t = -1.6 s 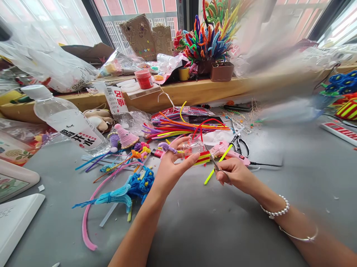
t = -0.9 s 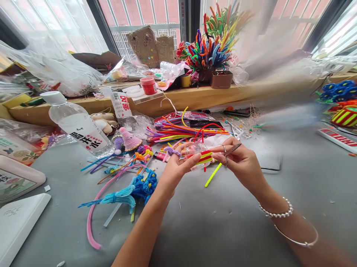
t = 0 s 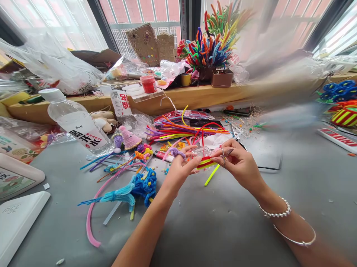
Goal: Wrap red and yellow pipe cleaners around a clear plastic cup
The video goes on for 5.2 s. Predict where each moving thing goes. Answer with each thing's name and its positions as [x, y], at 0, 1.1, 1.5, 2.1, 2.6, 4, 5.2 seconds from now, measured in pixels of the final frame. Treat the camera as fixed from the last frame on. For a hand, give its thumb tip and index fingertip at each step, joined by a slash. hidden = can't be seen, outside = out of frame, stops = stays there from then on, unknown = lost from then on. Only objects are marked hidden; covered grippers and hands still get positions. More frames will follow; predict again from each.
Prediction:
clear plastic cup with red and yellow stripes: [203, 156] [204, 155] [199, 157] [196, 149] [202, 151] stops
small silver scissors: [225, 154] [227, 148] [223, 151] [210, 167] [215, 168] [216, 165] [217, 167]
left hand: [202, 156]/[196, 145] [197, 149]/[196, 144] [193, 149]/[191, 142] [193, 149]/[186, 141] [194, 151]/[188, 138] stops
right hand: [213, 160]/[212, 159] [215, 158]/[209, 152] [213, 157]/[205, 155] [211, 181]/[204, 186] [215, 183]/[213, 188] [216, 175]/[215, 187] [221, 177]/[219, 188]

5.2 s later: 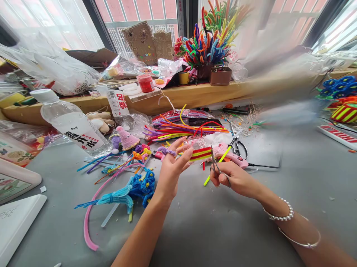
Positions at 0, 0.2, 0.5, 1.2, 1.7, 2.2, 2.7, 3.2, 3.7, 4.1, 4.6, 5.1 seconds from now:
clear plastic cup with red and yellow stripes: [199, 151] [199, 150] [198, 149] [197, 149] [199, 150] [197, 149] [198, 150] [198, 150] [198, 151] [199, 151] [176, 149] [190, 161]
small silver scissors: [216, 166] [215, 164] [214, 164] [213, 163] [215, 165] [213, 164] [213, 164] [213, 165] [213, 164] [215, 162] [203, 184] [194, 191]
left hand: [191, 149]/[185, 137] [191, 148]/[185, 137] [190, 148]/[184, 137] [189, 147]/[184, 136] [190, 149]/[185, 138] [189, 148]/[184, 138] [189, 149]/[184, 138] [188, 148]/[182, 138] [188, 148]/[182, 141] [189, 148]/[184, 142] [162, 138]/[169, 132] [191, 150]/[181, 135]
right hand: [219, 177]/[218, 187] [218, 176]/[216, 187] [216, 173]/[215, 188] [213, 172]/[215, 187] [218, 175]/[217, 188] [214, 172]/[218, 188] [218, 172]/[219, 189] [212, 171]/[221, 187] [221, 174]/[215, 190] [214, 170]/[224, 187] [198, 193]/[202, 195] [201, 176]/[202, 149]

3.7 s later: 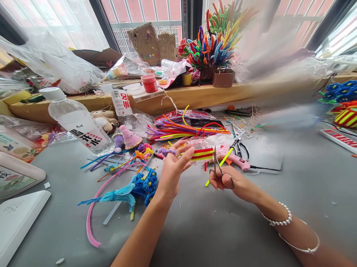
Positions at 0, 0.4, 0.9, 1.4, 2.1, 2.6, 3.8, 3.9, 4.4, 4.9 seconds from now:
clear plastic cup with red and yellow stripes: [201, 151] [202, 152] [180, 149] [193, 162] [209, 168] [208, 164] [212, 163] [212, 162] [212, 158] [214, 156]
small silver scissors: [216, 165] [219, 163] [205, 185] [198, 190] stops
left hand: [192, 149]/[185, 141] [193, 149]/[187, 142] [166, 138]/[172, 132] [194, 150]/[184, 135] [217, 191]/[211, 145] [211, 178]/[207, 147] [203, 166]/[209, 148] [204, 166]/[208, 146] [213, 174]/[205, 150] [210, 165]/[202, 155]
right hand: [225, 175]/[217, 191] [217, 170]/[226, 188] [199, 193]/[204, 196] [204, 176]/[205, 150] [220, 172]/[218, 161] [218, 176]/[215, 156] [217, 178]/[215, 173] [216, 178]/[215, 172] [232, 162]/[223, 153] [227, 160]/[223, 165]

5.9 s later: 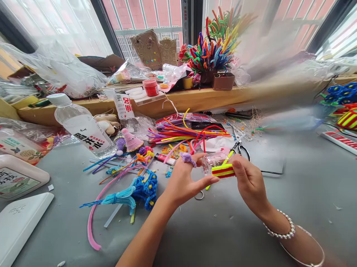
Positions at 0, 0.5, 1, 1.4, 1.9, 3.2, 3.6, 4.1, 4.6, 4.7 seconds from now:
clear plastic cup with red and yellow stripes: [219, 166] [220, 166] [221, 168] [224, 168] hidden [188, 150] [184, 152] [183, 152] [184, 153] [184, 155]
left hand: [218, 178]/[207, 155] [216, 172]/[211, 153] [221, 181]/[210, 150] [219, 183]/[211, 152] [170, 144]/[172, 144] [188, 153]/[185, 136] [190, 155]/[190, 137] [195, 158]/[191, 146] [193, 158]/[189, 148] [187, 153]/[189, 144]
right hand: [234, 161]/[236, 176] [234, 163]/[238, 178] [234, 168]/[235, 182] [241, 165]/[239, 180] unknown

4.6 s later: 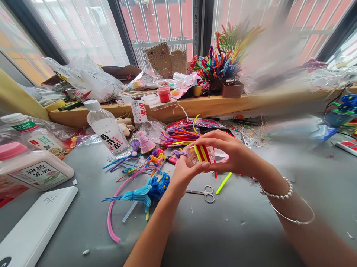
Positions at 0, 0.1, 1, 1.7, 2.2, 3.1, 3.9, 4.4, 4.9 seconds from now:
clear plastic cup with red and yellow stripes: [200, 155] [200, 157] [200, 157] [205, 160] [190, 160] [189, 163] [180, 160] [180, 157] [183, 145]
left hand: [209, 160]/[203, 151] [203, 154]/[203, 147] [204, 156]/[199, 147] [198, 151]/[205, 144] [181, 143]/[198, 147] [182, 148]/[190, 151] [161, 150]/[175, 148] [161, 148]/[175, 145] [176, 143]/[179, 137]
right hand: [204, 170]/[194, 147] [204, 171]/[194, 147] [203, 170]/[194, 147] [218, 164]/[200, 128] [189, 187]/[185, 143] [182, 195]/[185, 153] [177, 174]/[183, 161] [185, 164]/[188, 164] [199, 128]/[198, 132]

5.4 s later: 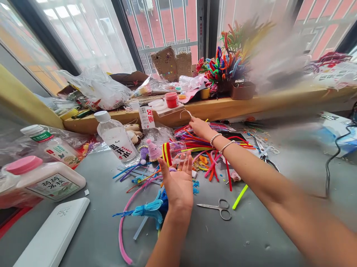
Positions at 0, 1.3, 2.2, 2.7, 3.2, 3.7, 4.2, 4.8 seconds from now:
clear plastic cup with red and yellow stripes: [173, 154] [170, 155] [170, 154] [179, 151] [170, 149] [180, 148] [183, 149] [206, 159]
light blue pipe cleaner: hidden hidden hidden [235, 131] [211, 135] [214, 137] [217, 138] [264, 215]
light pink pipe cleaner: hidden hidden hidden [236, 130] [209, 134] [207, 138] [205, 142] hidden
left hand: [159, 159]/[171, 152] [158, 157]/[170, 152] [160, 157]/[171, 151] [171, 154]/[177, 149] [161, 153]/[172, 144] [179, 154]/[176, 144] [180, 154]/[181, 143] [210, 165]/[210, 160]
right hand: [189, 130]/[189, 126] [197, 127]/[197, 128] unknown

